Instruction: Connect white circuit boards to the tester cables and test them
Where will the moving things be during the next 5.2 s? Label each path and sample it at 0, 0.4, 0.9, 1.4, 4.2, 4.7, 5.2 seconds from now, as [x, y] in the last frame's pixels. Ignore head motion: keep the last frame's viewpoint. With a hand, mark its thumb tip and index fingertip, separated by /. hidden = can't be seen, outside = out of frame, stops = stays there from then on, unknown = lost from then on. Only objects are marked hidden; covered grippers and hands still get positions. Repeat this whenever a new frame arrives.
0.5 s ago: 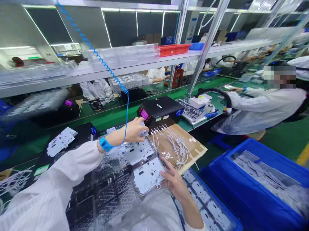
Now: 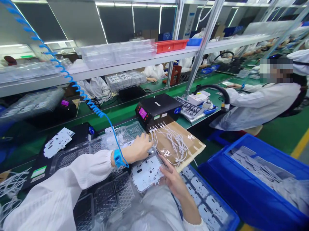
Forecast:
clear plastic tray: [109, 176] [108, 175] [103, 161] [105, 159] hidden hidden hidden
stack of white circuit boards: [149, 151] [145, 144] [141, 162] [159, 170] hidden hidden [134, 119]
left hand: [146, 152]/[149, 146] [146, 150]/[149, 146] [161, 171]/[160, 161] [163, 179]/[164, 164] unknown
right hand: [159, 166]/[158, 154] [162, 162]/[157, 154] [164, 160]/[157, 153] [165, 161]/[157, 154] unknown

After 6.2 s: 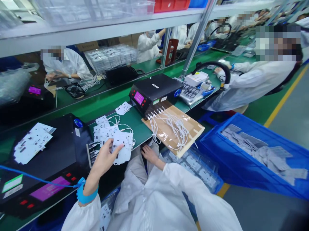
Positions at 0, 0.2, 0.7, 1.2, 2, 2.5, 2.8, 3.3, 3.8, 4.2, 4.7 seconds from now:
white circuit board: [123, 146] [124, 148] [118, 140] [124, 141] [125, 144] [127, 145] [128, 146] [129, 146] [130, 147] [129, 143] [136, 136]
white tester cable: [154, 132] [154, 132] [147, 147] [147, 136] [148, 147] [148, 148] [147, 149] [146, 150] [147, 151] [150, 148] [148, 146]
left hand: [124, 144]/[119, 144] [127, 146]/[123, 144] [117, 133]/[112, 129] [122, 135]/[116, 128] [123, 137]/[119, 131] [127, 139]/[124, 132] [128, 138]/[125, 132] [128, 139]/[125, 132] [132, 142]/[126, 133] [132, 140]/[127, 133] [137, 140]/[136, 136]
right hand: [144, 153]/[141, 153] [144, 152]/[142, 154] [154, 151]/[152, 150] [147, 139]/[145, 139] [150, 147]/[146, 144] [148, 149]/[144, 147] [150, 149]/[144, 146] [150, 150]/[143, 148] [150, 151]/[143, 149] [153, 142]/[148, 140] [141, 144]/[136, 141]

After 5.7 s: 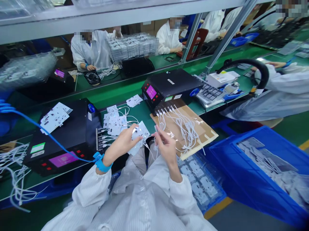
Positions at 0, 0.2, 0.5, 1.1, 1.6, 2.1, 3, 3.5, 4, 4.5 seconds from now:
white circuit board: [139, 136] [142, 134] [142, 134] [144, 132] [145, 132] [146, 132] [140, 129] [144, 120] [150, 119] [153, 121]
white circuit board: hidden hidden hidden hidden hidden hidden [132, 120] [121, 116] [130, 121] [152, 134]
white tester cable: [154, 146] [157, 138] [158, 136] [160, 135] [160, 135] [160, 134] [147, 142] [147, 141] [145, 140] hidden
left hand: [142, 136]/[139, 129] [142, 138]/[144, 132] [141, 139]/[143, 133] [140, 139]/[144, 134] [142, 138]/[144, 133] [140, 139]/[144, 136] [140, 125]/[132, 119] [119, 116]/[120, 113] [128, 120]/[125, 111] [155, 132]/[141, 117]
right hand: [156, 133]/[153, 127] [144, 140]/[141, 137] [144, 138]/[141, 136] [144, 138]/[141, 136] [146, 136]/[143, 134] [146, 137]/[142, 135] [144, 122]/[143, 121] [147, 115]/[148, 115] [146, 123]/[150, 118] [190, 151]/[186, 149]

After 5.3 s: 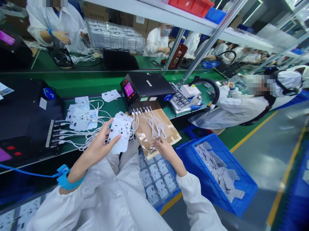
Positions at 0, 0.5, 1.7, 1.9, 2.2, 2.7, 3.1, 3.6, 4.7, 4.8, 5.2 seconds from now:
white circuit board: [120, 135] [123, 136] [131, 132] [131, 132] [130, 132] [130, 134] [129, 133] [130, 133] [130, 129] stops
white tester cable: [154, 135] [150, 135] [151, 137] [151, 138] [151, 138] [152, 141] [153, 140] [148, 140] [145, 136] stops
left hand: [122, 134]/[112, 119] [124, 135]/[116, 121] [133, 132]/[128, 120] [132, 131]/[127, 120] [132, 132]/[127, 121] [131, 133]/[126, 121] [132, 132]/[126, 122] [131, 133]/[126, 121] [132, 127]/[126, 118] stops
right hand: [156, 144]/[153, 144] [150, 142]/[145, 141] [149, 150]/[148, 152] [151, 140]/[150, 141] [150, 137]/[150, 138] [157, 145]/[153, 145] [161, 141]/[155, 141] [148, 143]/[144, 143] [143, 133]/[141, 135] stops

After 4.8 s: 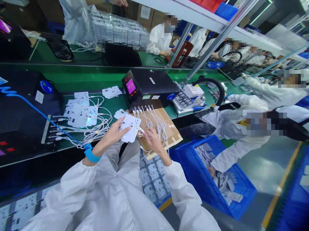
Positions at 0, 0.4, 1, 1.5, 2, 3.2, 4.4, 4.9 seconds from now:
white circuit board: [130, 128] [129, 127] [129, 129] [131, 128] [131, 132] [140, 131] [143, 133] [143, 133]
white tester cable: [146, 136] [145, 136] [144, 138] [148, 136] [144, 132] [150, 133] [152, 144] [152, 145]
left hand: [133, 126]/[128, 117] [131, 125]/[126, 115] [130, 127]/[127, 117] [131, 125]/[130, 122] [131, 129]/[133, 124] [140, 130]/[143, 126] [115, 93]/[110, 92] [118, 92]/[109, 89]
right hand: [144, 133]/[141, 134] [143, 134]/[140, 135] [140, 135]/[139, 137] [153, 117]/[150, 118] [137, 123]/[134, 120] [144, 131]/[142, 127] [153, 141]/[151, 138] [157, 154]/[151, 146]

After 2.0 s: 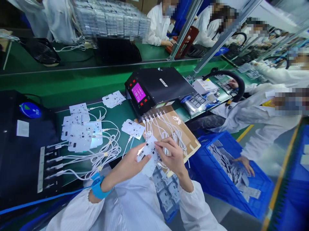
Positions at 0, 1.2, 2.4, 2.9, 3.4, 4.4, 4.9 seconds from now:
stack of white circuit boards: [114, 99] [114, 99] [116, 99] [116, 99] [128, 117] [156, 161] [157, 160]
white circuit board: [149, 155] [159, 150] [161, 150] stops
white tester cable: [162, 148] [167, 146] [167, 155] [167, 155] [167, 155] hidden hidden
white tester cable: hidden hidden hidden [179, 151] [181, 154] [185, 152] [181, 155]
left hand: [151, 154]/[149, 142] [159, 151]/[160, 142] [118, 101]/[112, 101] [122, 101]/[111, 98] unknown
right hand: [157, 146]/[154, 143] [165, 152]/[163, 147] [173, 157]/[169, 153] [178, 170]/[171, 162] [183, 168]/[178, 165] [193, 166]/[187, 165] [193, 170]/[186, 166]

